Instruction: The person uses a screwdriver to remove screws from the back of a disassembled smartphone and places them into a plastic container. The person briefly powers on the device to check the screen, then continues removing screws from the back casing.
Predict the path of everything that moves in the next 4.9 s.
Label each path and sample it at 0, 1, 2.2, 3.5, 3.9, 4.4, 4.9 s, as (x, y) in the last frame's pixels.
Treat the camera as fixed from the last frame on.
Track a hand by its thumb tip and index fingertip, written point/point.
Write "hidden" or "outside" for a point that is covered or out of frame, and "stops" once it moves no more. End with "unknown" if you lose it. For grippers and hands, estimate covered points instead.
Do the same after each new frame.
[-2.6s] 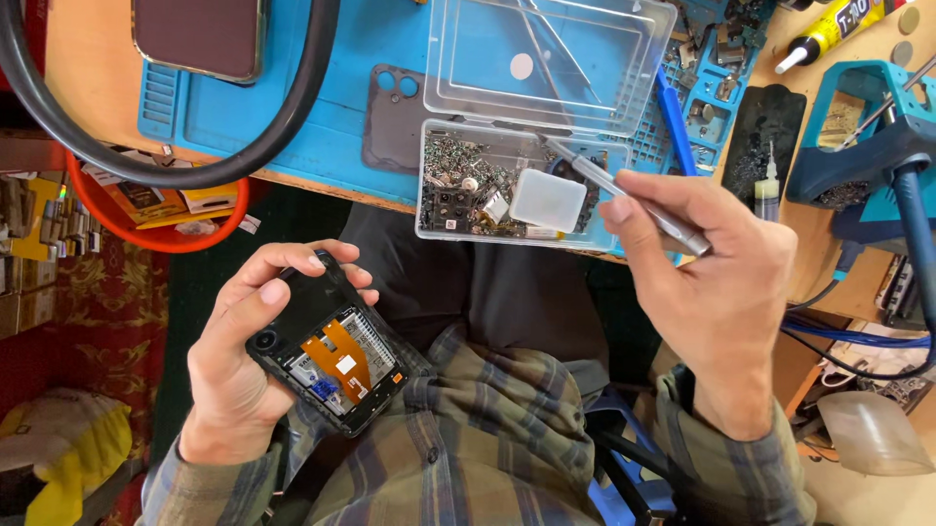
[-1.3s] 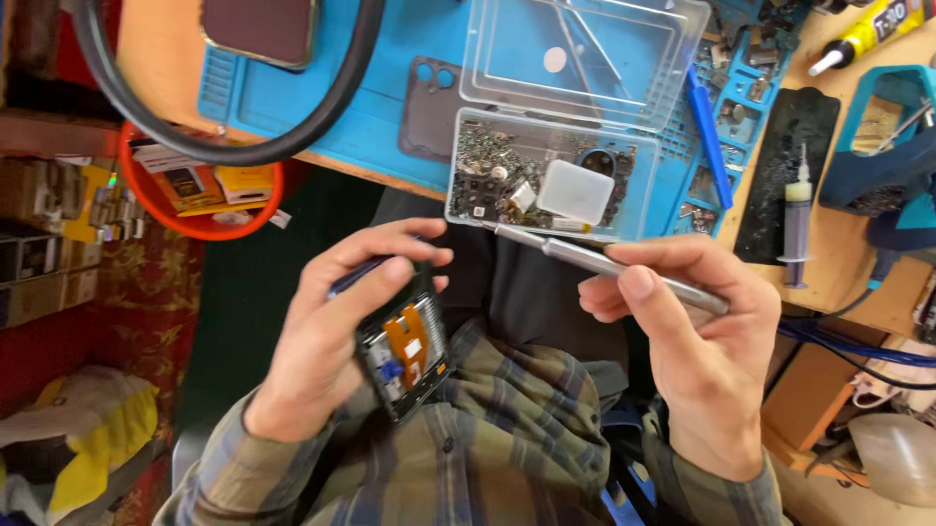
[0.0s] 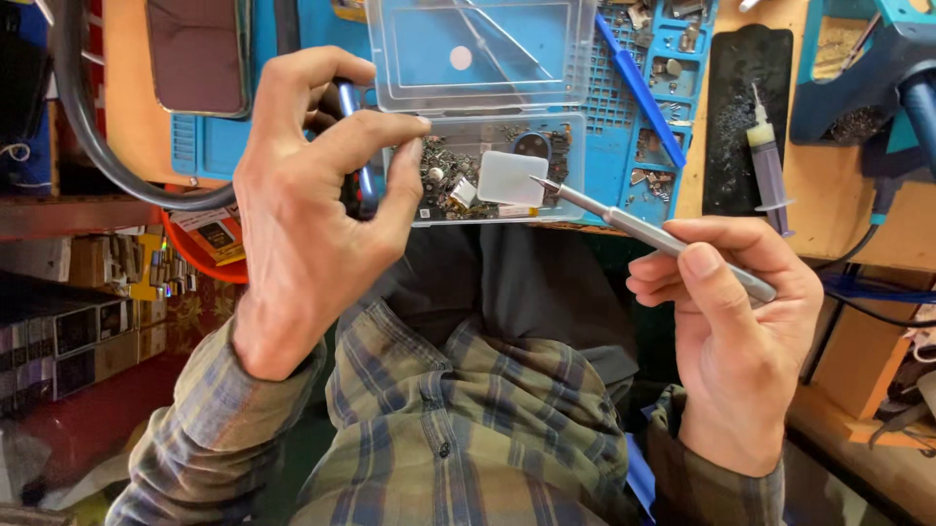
blue smartphone with back cover removed: (358, 146) (340, 318) (363, 328) (360, 356) (362, 349) (363, 341) (365, 327)
silver precision screwdriver: (655, 238) (525, 288) (494, 344) (535, 312) (520, 321) (501, 312) (475, 301)
left hand: (413, 139)/(420, 134) (379, 269)/(378, 272) (260, 237)/(380, 211) (355, 285)/(378, 271) (366, 285)/(371, 279) (366, 280)/(363, 275) (236, 260)/(346, 200)
right hand: (693, 246)/(673, 227) (548, 302)/(547, 283) (511, 356)/(518, 347) (565, 331)/(584, 318) (546, 337)/(561, 323) (522, 334)/(531, 314) (522, 334)/(526, 302)

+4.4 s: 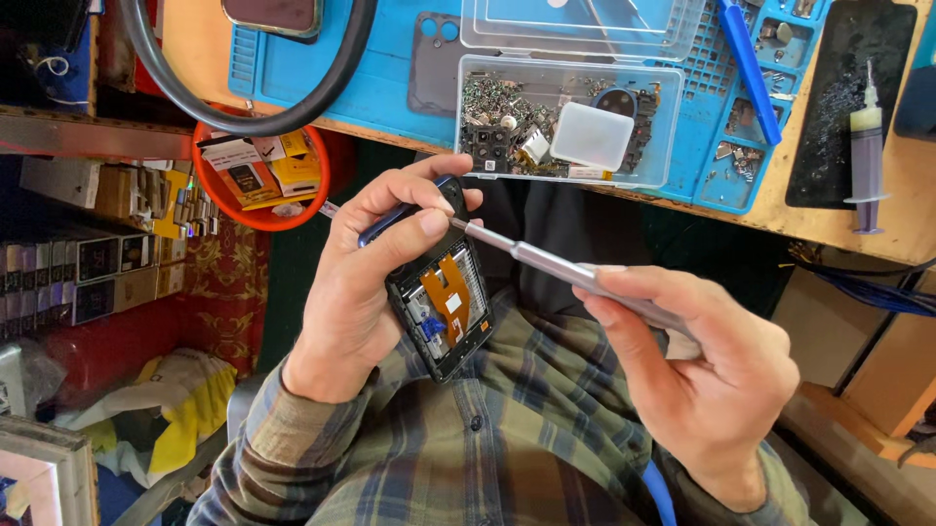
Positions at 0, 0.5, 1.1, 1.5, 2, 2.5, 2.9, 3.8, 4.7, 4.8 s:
blue smartphone with back cover removed: (433, 285) (434, 271) (439, 226) (439, 224) (437, 217) (437, 219) (432, 218) (430, 208) (461, 236) (461, 239)
silver precision screwdriver: (578, 273) (548, 260) (608, 263) (568, 294) (566, 293) (565, 290) (562, 290) (542, 285) (514, 305) (521, 302)
left hand: (443, 219)/(440, 215) (318, 177)/(424, 134) (484, 223)/(482, 179) (475, 238)/(483, 223) (469, 240)/(462, 209) (467, 237)/(463, 210) (464, 236)/(460, 209) (450, 230)/(448, 215) (438, 243)/(459, 193) (437, 250)/(457, 198)
right hand: (597, 298)/(612, 279) (598, 298)/(602, 267) (658, 298)/(646, 274) (600, 315)/(608, 305) (603, 307)/(604, 295) (598, 303)/(601, 293) (594, 304)/(596, 294) (578, 316)/(607, 304) (524, 302)/(515, 337) (504, 317)/(522, 318)

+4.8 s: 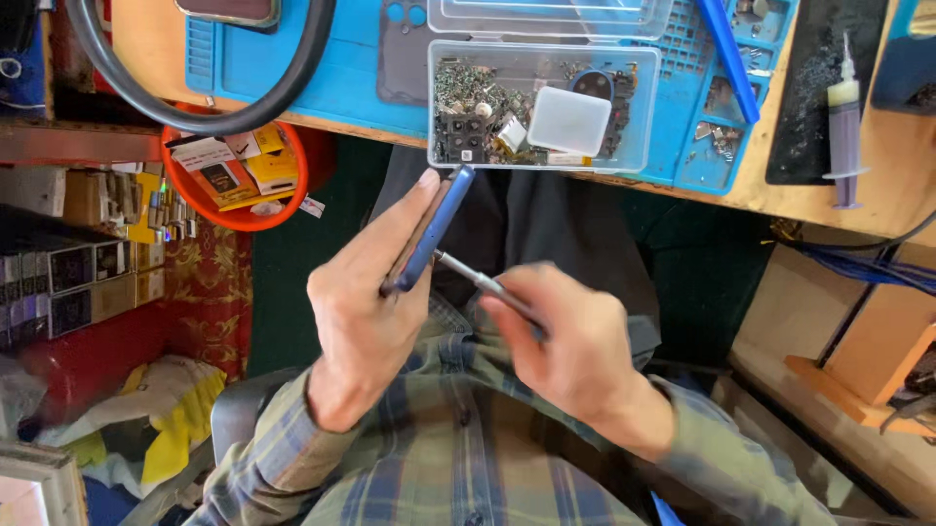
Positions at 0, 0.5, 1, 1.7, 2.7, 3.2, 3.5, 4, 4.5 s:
blue smartphone with back cover removed: (431, 231) (413, 243) (416, 250) (382, 253) (359, 226) (351, 233) (341, 220) (348, 225) (364, 243)
silver precision screwdriver: (497, 292) (463, 286) (452, 288) (469, 280) (560, 102) (578, 64) (529, 70) (499, 91) (526, 44)
left hand: (408, 244)/(424, 188) (397, 245)/(411, 196) (397, 247)/(415, 202) (400, 246)/(398, 206) (390, 218)/(372, 188) (384, 223)/(363, 204) (368, 205)/(361, 191) (372, 208)/(373, 176) (387, 223)/(393, 182)
right hand: (481, 309)/(500, 309) (465, 299)/(472, 291) (466, 296)/(452, 311) (461, 288)/(460, 283) (567, 100)/(553, 92) (555, 76)/(568, 90) (523, 78)/(572, 106) (530, 94)/(545, 109) (531, 67)/(558, 84)

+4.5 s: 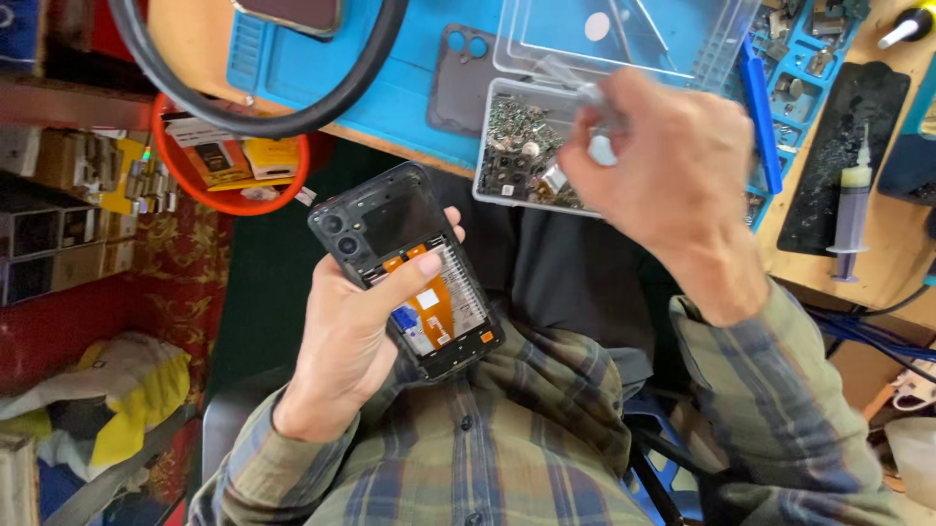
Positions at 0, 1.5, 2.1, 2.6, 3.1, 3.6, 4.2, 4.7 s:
blue smartphone with back cover removed: (407, 272) (453, 280) (398, 223) (388, 227) (387, 234) (442, 290) (437, 281) (451, 277)
silver precision screwdriver: (588, 94) (577, 229) (587, 302) (570, 297) (566, 297) (540, 301) (543, 304) (528, 288)
left hand: (437, 258)/(440, 211) (506, 274)/(484, 263) (469, 216)/(430, 198) (459, 222)/(433, 209) (440, 218)/(414, 217) (450, 234)/(448, 229) (461, 234)/(454, 224) (469, 240)/(466, 227)
right hand: (588, 116)/(613, 136) (519, 256)/(519, 242) (640, 343)/(649, 323) (611, 337)/(613, 314) (592, 338)/(638, 328) (580, 305)/(526, 311) (546, 300)/(531, 298) (542, 291)/(526, 324)

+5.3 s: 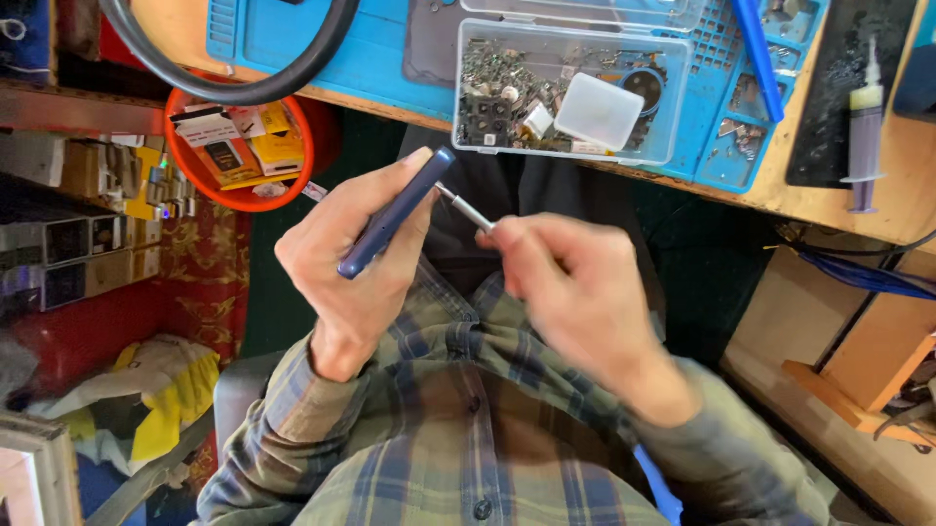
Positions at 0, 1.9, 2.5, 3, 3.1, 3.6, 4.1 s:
blue smartphone with back cover removed: (395, 213) (396, 221) (341, 204) (361, 211) (360, 210) (370, 236) (367, 235)
silver precision screwdriver: (483, 224) (463, 210) (581, 87) (545, 92) (575, 92) (702, 50) (558, 88)
left hand: (431, 188)/(416, 167) (426, 195)/(416, 171) (360, 186)/(351, 145) (246, 158)/(351, 101) (226, 150)/(350, 93) (269, 153)/(399, 129) (278, 155)/(405, 135)
right hand: (503, 238)/(484, 239) (477, 235)/(472, 201) (596, 101)/(555, 75) (569, 91)/(530, 49) (600, 90)/(559, 49) (705, 76)/(721, 20) (571, 86)/(545, 53)

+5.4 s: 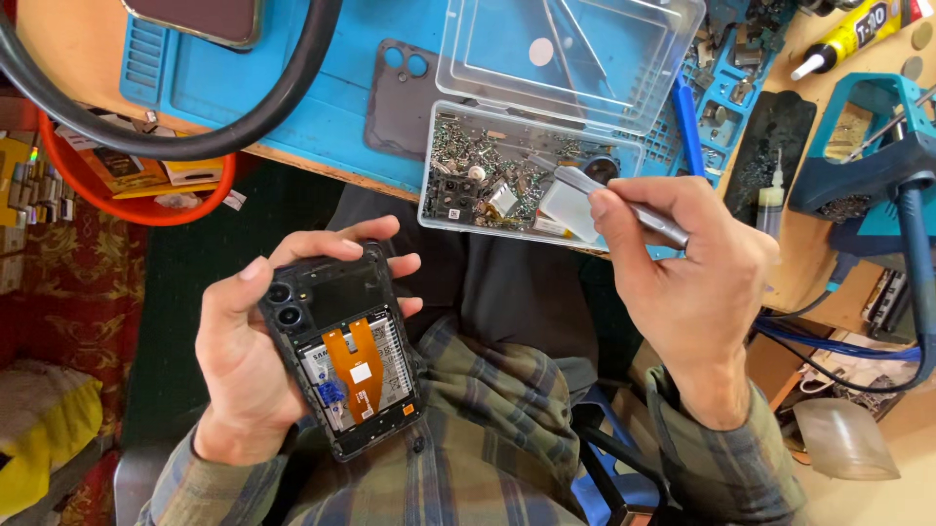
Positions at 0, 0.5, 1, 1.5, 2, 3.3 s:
blue smartphone with back cover removed: (345, 351) (354, 354) (398, 393) (400, 399) (401, 405) (388, 370)
silver precision screwdriver: (611, 200) (634, 226) (544, 348) (546, 363) (541, 365) (521, 361)
left hand: (264, 268)/(354, 261) (345, 281)/(358, 291) (413, 311)/(428, 306) (426, 336)/(427, 330) (422, 345)/(430, 291) (416, 333)/(409, 259)
right hand: (605, 193)/(622, 197) (631, 242)/(655, 236) (561, 364)/(570, 359) (563, 381)/(570, 367) (557, 379)/(562, 367) (548, 385)/(559, 373)

